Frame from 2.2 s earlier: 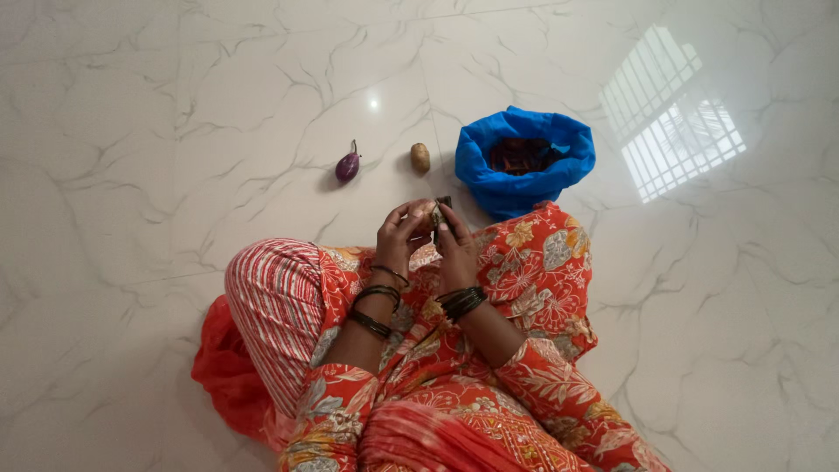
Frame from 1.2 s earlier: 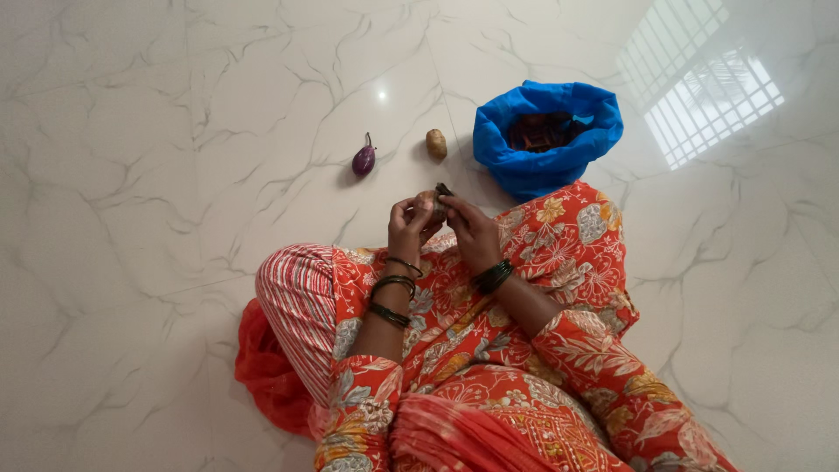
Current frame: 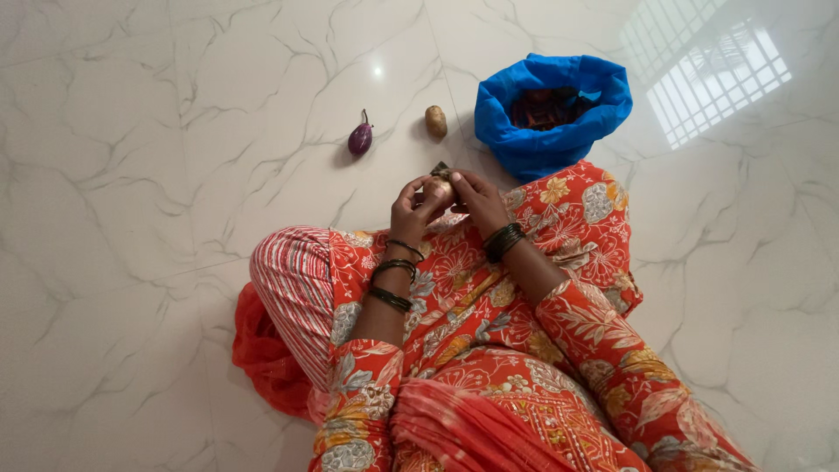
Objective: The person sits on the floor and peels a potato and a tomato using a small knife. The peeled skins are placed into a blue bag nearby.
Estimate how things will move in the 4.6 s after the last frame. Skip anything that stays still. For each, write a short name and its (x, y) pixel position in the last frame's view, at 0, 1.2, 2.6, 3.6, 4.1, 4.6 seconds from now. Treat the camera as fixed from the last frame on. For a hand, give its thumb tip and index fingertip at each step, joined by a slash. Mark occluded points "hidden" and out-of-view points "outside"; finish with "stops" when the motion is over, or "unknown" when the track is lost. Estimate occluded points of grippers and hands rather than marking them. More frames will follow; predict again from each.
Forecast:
round light brown potato: (438, 193) (416, 179) (450, 200) (439, 187) (444, 193) (429, 180)
left hand: (439, 189)/(432, 176) (417, 179)/(404, 173) (464, 209)/(456, 192) (439, 190)/(430, 173) (447, 199)/(437, 183) (432, 188)/(420, 174)
right hand: (458, 177)/(448, 174) (441, 192)/(436, 174) (461, 179)/(448, 180) (461, 181)/(451, 171) (465, 184)/(451, 172) (455, 187)/(456, 159)

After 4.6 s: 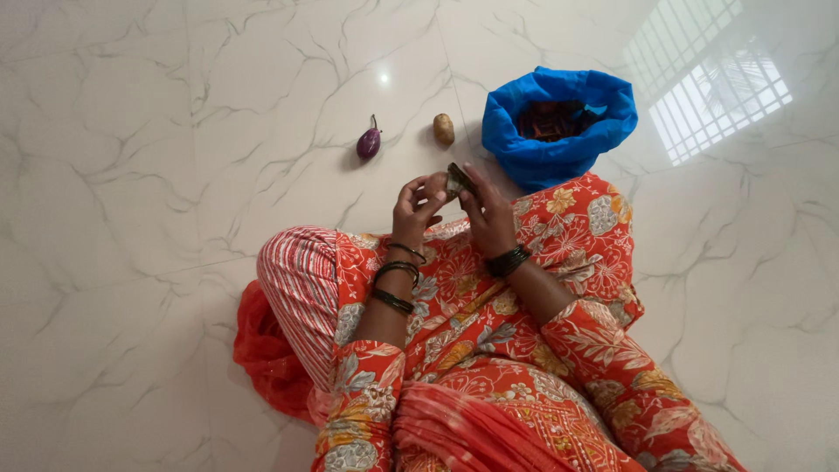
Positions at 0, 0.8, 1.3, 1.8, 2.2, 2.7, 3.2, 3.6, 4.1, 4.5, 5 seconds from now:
right hand: (464, 194)/(467, 168) (461, 197)/(457, 182) (460, 197)/(458, 182) (466, 188)/(459, 179) (456, 197)/(456, 181) (461, 193)/(456, 181) (468, 187)/(458, 183) (457, 192)/(456, 176) (466, 187)/(455, 184) (461, 192)/(458, 176) (460, 193)/(460, 177)

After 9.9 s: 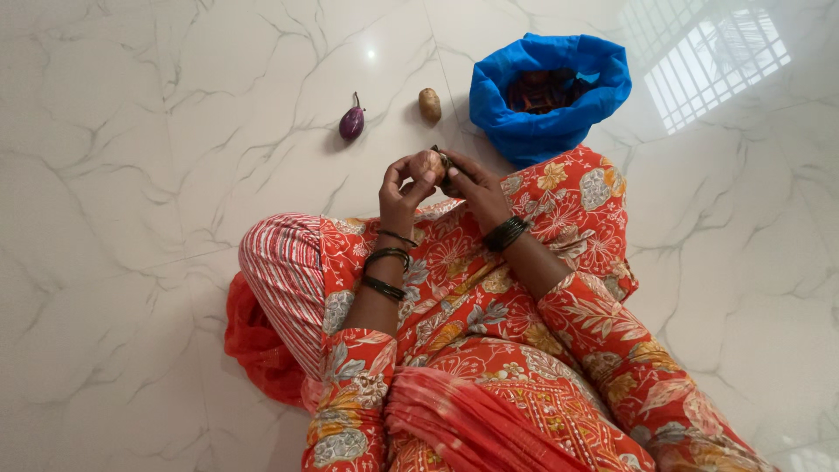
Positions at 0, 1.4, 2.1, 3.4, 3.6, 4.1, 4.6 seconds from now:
left hand: (429, 174)/(416, 159) (427, 170)/(420, 158) (414, 164)/(404, 161) (431, 172)/(423, 163) (420, 168)/(417, 155) (436, 172)/(431, 159) (421, 166)/(413, 161)

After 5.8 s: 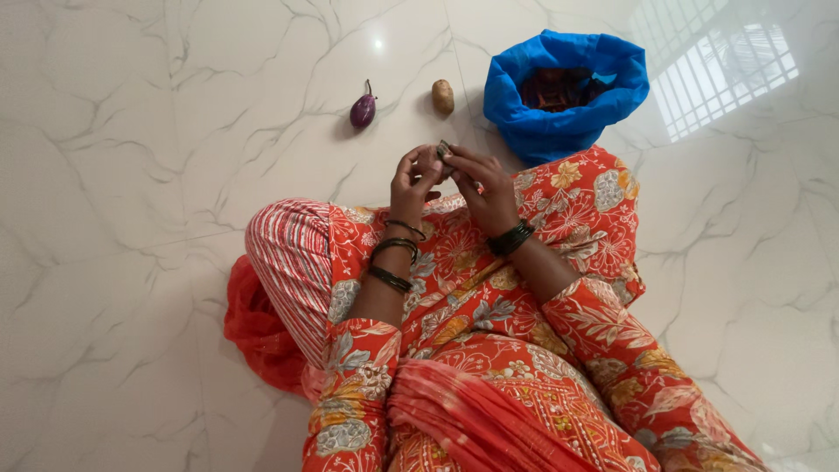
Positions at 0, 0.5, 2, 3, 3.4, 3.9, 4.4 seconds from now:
round light brown potato: (434, 163) (450, 168) (450, 173) (444, 162) (430, 160) (446, 169) (439, 167)
small dark green scrub pad: (444, 152) (464, 161) (465, 169) (462, 158) (441, 159) (458, 159) (450, 157)
left hand: (436, 163)/(428, 148) (450, 174)/(440, 153) (450, 173)/(440, 157) (441, 163)/(433, 148) (428, 158)/(422, 152) (443, 172)/(432, 158) (438, 166)/(436, 149)
right hand: (456, 176)/(449, 157) (473, 160)/(462, 150) (472, 160)/(461, 160) (468, 160)/(460, 148) (447, 177)/(443, 158) (469, 158)/(457, 158) (456, 171)/(456, 153)

